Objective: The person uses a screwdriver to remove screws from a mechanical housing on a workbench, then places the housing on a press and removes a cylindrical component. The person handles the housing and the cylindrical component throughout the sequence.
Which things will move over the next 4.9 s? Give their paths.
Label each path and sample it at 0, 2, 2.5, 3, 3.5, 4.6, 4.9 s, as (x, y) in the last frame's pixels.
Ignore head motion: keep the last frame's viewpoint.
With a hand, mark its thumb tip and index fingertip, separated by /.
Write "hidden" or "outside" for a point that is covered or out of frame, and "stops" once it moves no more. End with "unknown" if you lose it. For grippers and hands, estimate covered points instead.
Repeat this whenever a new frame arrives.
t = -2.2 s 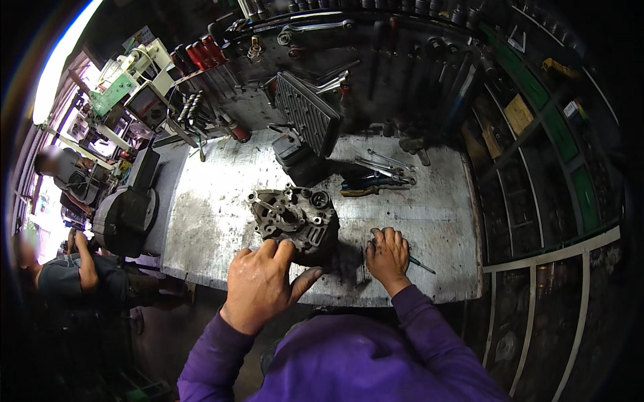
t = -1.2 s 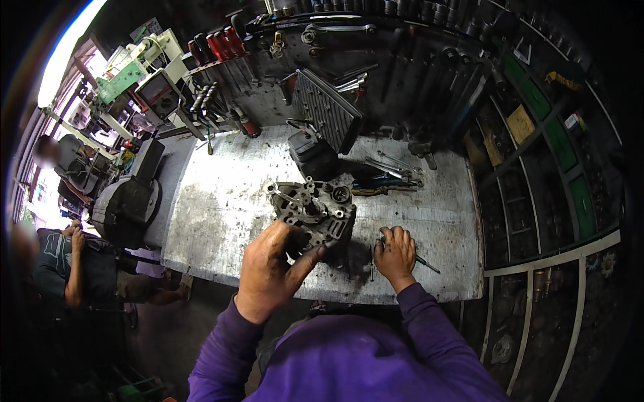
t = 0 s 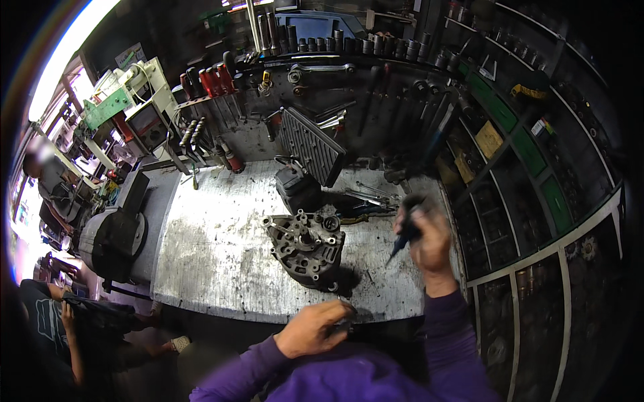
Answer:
grey metal alternator housing: (306, 246) (306, 235) (312, 233) (303, 239) (308, 234) (311, 227) (308, 224)
blue-handled screwdriver: (404, 235) hidden (347, 214) (342, 232) hidden (324, 226) (316, 233)
left hand: (343, 327)/(347, 314) (357, 247)/(346, 239) (353, 237)/(343, 223) (351, 245)/(342, 240) (353, 262)/(346, 252) (347, 251)/(336, 236) (347, 255)/(335, 238)
right hand: (415, 209)/(403, 205) (365, 180)/(376, 200) (373, 154)/(350, 188) (367, 185)/(368, 209) (332, 228)/(332, 221) (321, 231)/(304, 201) (340, 214)/(317, 208)

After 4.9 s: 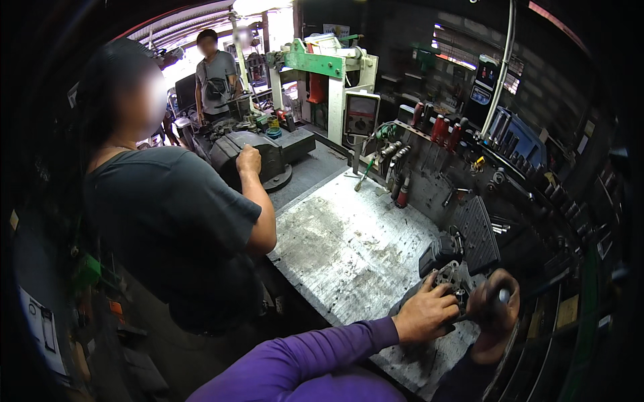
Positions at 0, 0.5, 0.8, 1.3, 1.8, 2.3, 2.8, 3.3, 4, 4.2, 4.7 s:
right hand: (512, 302)/(495, 290) (518, 299)/(502, 279) (524, 280)/(499, 279) (530, 281)/(501, 285) (524, 292)/(505, 277) (526, 287)/(504, 272) (524, 283)/(495, 275) (523, 304)/(503, 283) (531, 280)/(501, 273) (518, 299)/(510, 279) (511, 283)/(505, 268)

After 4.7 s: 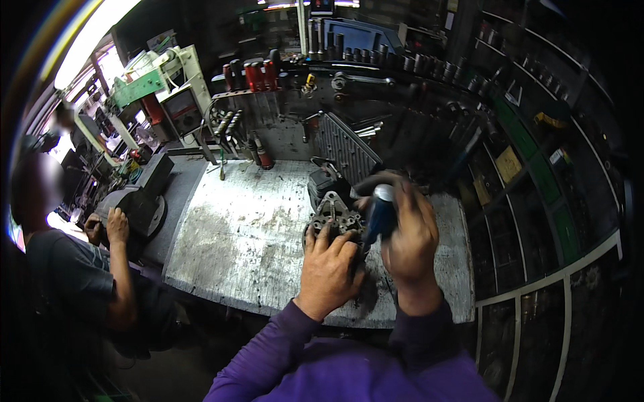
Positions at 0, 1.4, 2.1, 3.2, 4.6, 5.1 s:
grey metal alternator housing: (335, 223) (335, 222) (334, 223) (327, 230) (314, 236) (312, 238)
blue-handled screwdriver: (377, 216) (382, 210) (382, 210) (420, 261) (408, 265) (408, 265)
left hand: (359, 268)/(355, 244) (362, 261)/(357, 246) (363, 261)/(358, 243) (348, 265)/(355, 247) stops
right hand: (387, 189)/(375, 174) (404, 196)/(369, 178) (406, 176)/(359, 169) (414, 263)/(425, 251) (406, 268)/(413, 257) (405, 270)/(414, 259)

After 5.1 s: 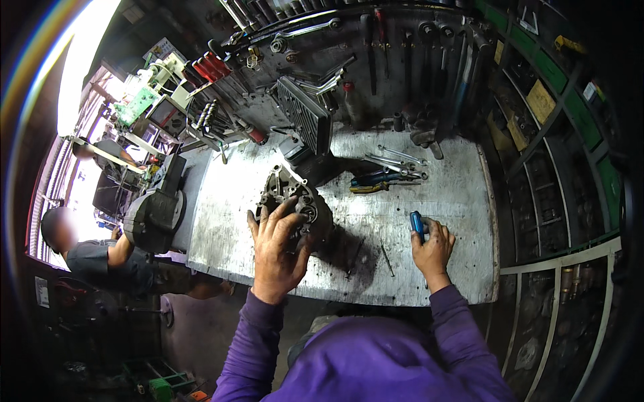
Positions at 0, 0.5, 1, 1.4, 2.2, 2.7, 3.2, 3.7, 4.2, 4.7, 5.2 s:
grey metal alternator housing: (292, 209) (294, 209) (295, 210) (295, 208) (296, 206) (295, 211) (295, 211) (295, 211) (321, 213) (271, 210) (283, 213)
long thin screw: hidden hidden hidden hidden hidden (263, 225) (370, 241) (382, 246) hidden hidden hidden
left hand: (307, 237)/(300, 221) (313, 233)/(298, 224) (311, 233)/(297, 226) (312, 234)/(298, 230) (308, 240)/(294, 224) (261, 239)/(246, 235) (365, 272)/(372, 262) (337, 291)/(332, 276) (314, 290)/(317, 273) (304, 261)/(292, 202) (320, 257)/(298, 178)
right hand: (414, 234)/(425, 221) (415, 234)/(425, 220) (415, 234)/(425, 221) (415, 233)/(425, 220) (415, 234)/(425, 222) (415, 234)/(426, 221) (415, 233)/(425, 220) (398, 269)/(404, 253) (385, 247)/(390, 236) (376, 208)/(361, 197) (388, 205)/(378, 195)

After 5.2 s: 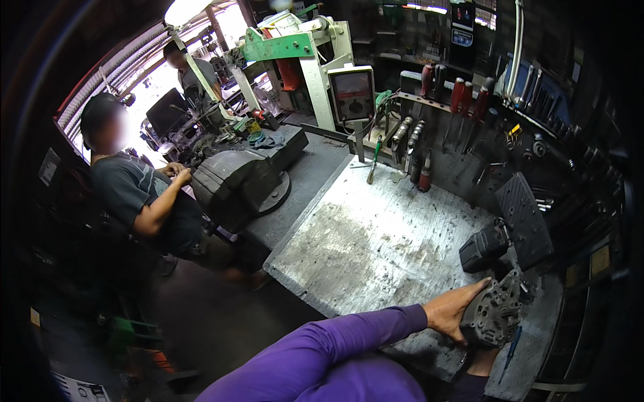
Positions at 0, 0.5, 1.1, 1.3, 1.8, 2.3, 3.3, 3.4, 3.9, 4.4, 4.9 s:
grey metal alternator housing: (493, 314) (462, 267) (295, 202) (291, 196) (292, 183) (291, 183) (267, 172) (265, 168) (283, 116) (285, 117) (281, 112)
blue-grey rag: (266, 140) (266, 140) (266, 140) (266, 140) (266, 140) (280, 144) (254, 148) (254, 148) hidden hidden hidden
left hand: (462, 344)/(486, 272) (446, 336)/(453, 254) (319, 222)/(348, 219) (314, 216)/(342, 214) (294, 238)/(309, 247) (276, 143)/(284, 136) (293, 170)/(305, 163) (292, 165)/(304, 158) (269, 130)/(282, 104) (278, 130)/(277, 108) (280, 127)/(277, 106)
right hand: (511, 315)/(502, 300) (534, 320)/(531, 289) (321, 237)/(334, 203) (313, 219)/(327, 191) (318, 212)/(327, 184) (319, 211)/(329, 185) (310, 195)/(316, 173) (307, 189)/(314, 167) (272, 103)/(283, 90) (268, 104)/(280, 95) (265, 102)/(274, 92)

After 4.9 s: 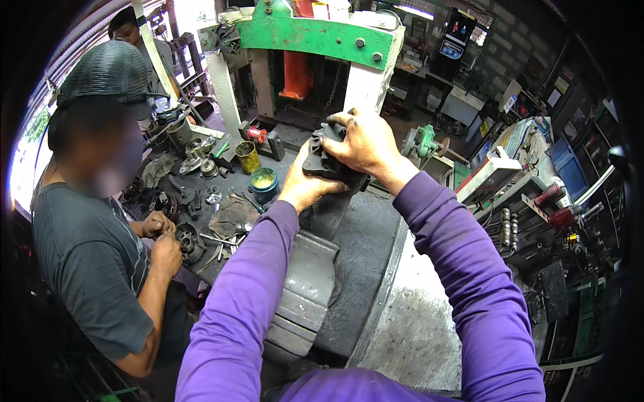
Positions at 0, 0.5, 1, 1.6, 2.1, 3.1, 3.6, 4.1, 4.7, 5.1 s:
grey metal alternator housing: (334, 156) (337, 151) (338, 166) (338, 166) (338, 163) (340, 157) (341, 161) (339, 159) (341, 139) (339, 165)
left hand: (345, 190)/(324, 143) (347, 185)/(328, 138) (347, 193)/(328, 150) (347, 193)/(328, 150) (347, 189)/(329, 152) (351, 183)/(326, 142) (350, 187)/(329, 148) (349, 182)/(328, 142) (350, 173)/(330, 132) (346, 194)/(334, 161)
right hand: (326, 144)/(334, 123) (327, 136)/(336, 115) (329, 147)/(335, 129) (330, 148)/(337, 128) (324, 147)/(333, 129) (331, 139)/(339, 122) (331, 143)/(339, 125) (331, 136)/(341, 119) (332, 124)/(342, 108) (330, 141)/(339, 123)

